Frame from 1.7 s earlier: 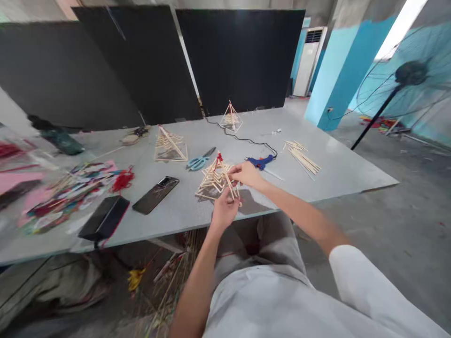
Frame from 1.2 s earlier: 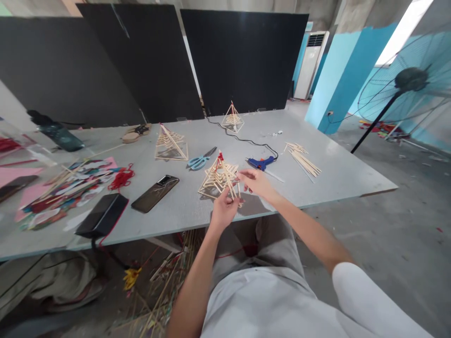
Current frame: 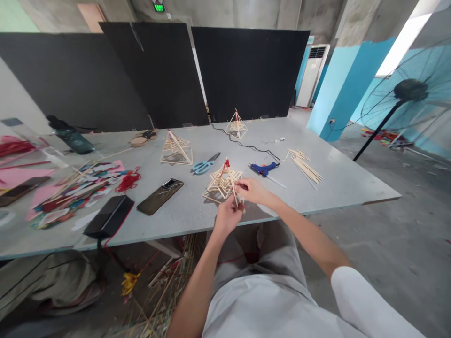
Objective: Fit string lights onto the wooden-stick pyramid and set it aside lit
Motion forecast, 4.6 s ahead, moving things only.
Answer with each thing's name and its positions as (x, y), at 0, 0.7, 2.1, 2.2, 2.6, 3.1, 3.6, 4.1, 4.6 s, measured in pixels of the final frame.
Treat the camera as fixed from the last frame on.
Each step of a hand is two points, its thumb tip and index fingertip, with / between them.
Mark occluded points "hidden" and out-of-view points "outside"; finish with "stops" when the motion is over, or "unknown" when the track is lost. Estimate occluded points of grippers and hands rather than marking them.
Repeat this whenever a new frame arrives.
left hand: (242, 207)/(242, 193) (242, 207)/(240, 207) (239, 197)/(242, 202) (239, 196)/(242, 201) (241, 197)/(243, 202) (242, 198)/(245, 201) (243, 201)/(247, 201) (244, 202)/(244, 199) (241, 199)/(245, 207)
right hand: (235, 189)/(235, 194) (232, 188)/(232, 192) (231, 183)/(234, 193) (232, 183)/(239, 191) (233, 183)/(241, 187) (235, 180)/(238, 186) (234, 178)/(238, 186) (235, 180)/(238, 185) (231, 181)/(235, 186)

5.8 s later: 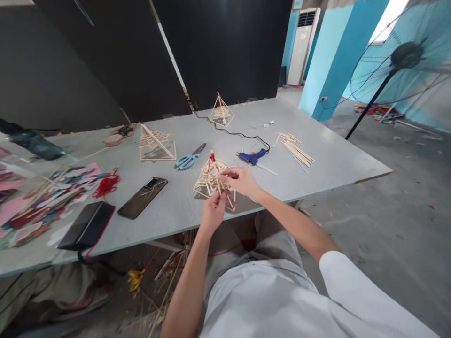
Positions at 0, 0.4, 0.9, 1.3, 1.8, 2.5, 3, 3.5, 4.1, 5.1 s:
thin string lights with small white battery box: hidden hidden hidden hidden hidden hidden (235, 170) (233, 190) (232, 191) hidden
left hand: (228, 191)/(232, 194) (228, 191)/(231, 199) (228, 191)/(231, 197) (228, 191)/(231, 197) (228, 192)/(232, 197) (229, 192)/(232, 198) (230, 192)/(233, 196) (229, 194)/(230, 198) (230, 195)/(231, 195) (199, 185)/(202, 180)
right hand: (217, 177)/(220, 179) (215, 173)/(220, 178) (220, 174)/(220, 175) (228, 178)/(220, 178) (225, 176)/(226, 175) (226, 174)/(223, 173) (231, 174)/(228, 172) (223, 177)/(220, 176) (225, 178)/(222, 177) (236, 194)/(234, 197)

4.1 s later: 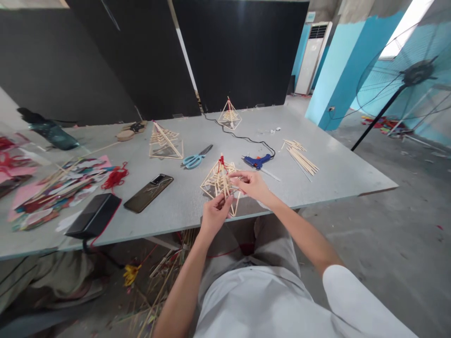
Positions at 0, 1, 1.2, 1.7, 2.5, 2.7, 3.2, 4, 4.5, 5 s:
wooden-stick pyramid with red top: (221, 183) (224, 184) (224, 186) (230, 190) (230, 190) (230, 190) (229, 190) (214, 191) (214, 189) (207, 190)
thin string lights with small white battery box: (236, 193) hidden hidden hidden hidden hidden hidden (240, 186) (238, 187) (230, 205)
left hand: (233, 197)/(234, 198) (204, 185)/(206, 181) (202, 189)/(205, 188) (205, 203)/(209, 197) (213, 197)/(213, 196) (209, 195)/(211, 195) (207, 211)/(207, 206) (186, 198)/(186, 195) (208, 221)/(204, 222) (180, 203)/(178, 204)
right hand: (230, 180)/(226, 179) (239, 197)/(237, 199) (255, 199)/(251, 201) (267, 211)/(264, 210) (267, 215)/(263, 214) (268, 217)/(264, 216) (255, 206)/(253, 201) (246, 194)/(242, 192) (242, 187)/(240, 185) (235, 204)/(233, 206)

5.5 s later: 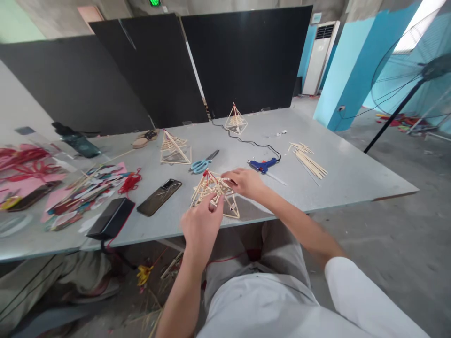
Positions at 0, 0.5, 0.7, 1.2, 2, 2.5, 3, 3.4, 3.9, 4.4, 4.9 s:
thin string lights with small white battery box: (232, 205) (229, 200) (229, 201) (231, 204) (228, 198) (227, 200) (226, 206) (235, 210) (236, 209) (238, 209) (241, 212)
left hand: (217, 198)/(214, 196) (220, 201)/(220, 194) (224, 195)/(226, 192) (222, 196)/(224, 197) (228, 194)/(230, 193) (224, 193)/(226, 192) (225, 192)/(228, 194) (222, 201)/(221, 199) (238, 211)/(236, 206) (236, 208)/(232, 204) (236, 207)/(234, 202)
right hand: (225, 181)/(221, 178) (227, 203)/(227, 198) (228, 202)/(227, 202) (232, 207)/(228, 205) (228, 199)/(227, 199) (229, 202)/(228, 202) (229, 205)/(228, 206) (243, 200)/(241, 201) (242, 211)/(231, 212) (243, 209)/(242, 206) (244, 214)/(245, 213)

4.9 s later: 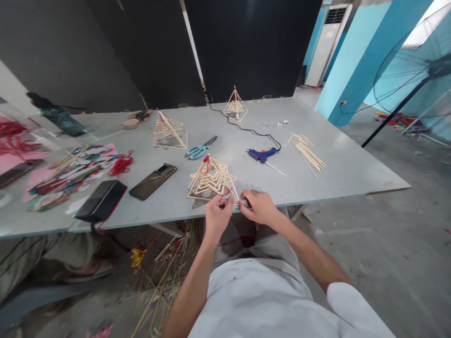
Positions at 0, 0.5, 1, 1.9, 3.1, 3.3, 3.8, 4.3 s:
wooden-stick pyramid with red top: (211, 179) (213, 179) (212, 180) (211, 169) stops
thin string lights with small white battery box: (238, 200) (234, 200) (232, 202) (238, 187) (240, 186) (239, 185) (236, 186) (235, 187)
left hand: (234, 195)/(232, 190) (233, 189)/(232, 200) (234, 188)/(233, 198) (232, 185)/(231, 187) (199, 194)/(201, 190) (235, 199)/(233, 188) (237, 190)/(236, 184) (235, 193)/(235, 184)
right hand: (242, 202)/(242, 201) (233, 208)/(235, 208) (233, 209)/(233, 204) (241, 190)/(242, 187) (240, 187)/(243, 187) (240, 189)/(242, 186) (244, 189)/(239, 187) (243, 192)/(237, 190)

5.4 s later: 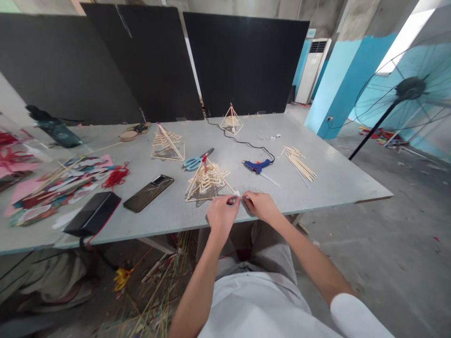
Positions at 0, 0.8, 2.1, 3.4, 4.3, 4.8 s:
wooden-stick pyramid with red top: (207, 180) (207, 181) (207, 180) (201, 164) (217, 156) (221, 159)
thin string lights with small white battery box: (237, 194) (237, 193) (236, 193) (209, 191) (240, 167) (240, 157)
left hand: (238, 198)/(235, 198) (237, 198)/(234, 198) (236, 198)/(235, 198) (203, 138)/(201, 139) (218, 133)/(215, 136) (221, 135)/(220, 138)
right hand: (245, 199)/(244, 199) (242, 196)/(241, 195) (242, 197)/(242, 195) (249, 193)/(249, 193) (250, 199)/(246, 201) (256, 197)/(253, 199)

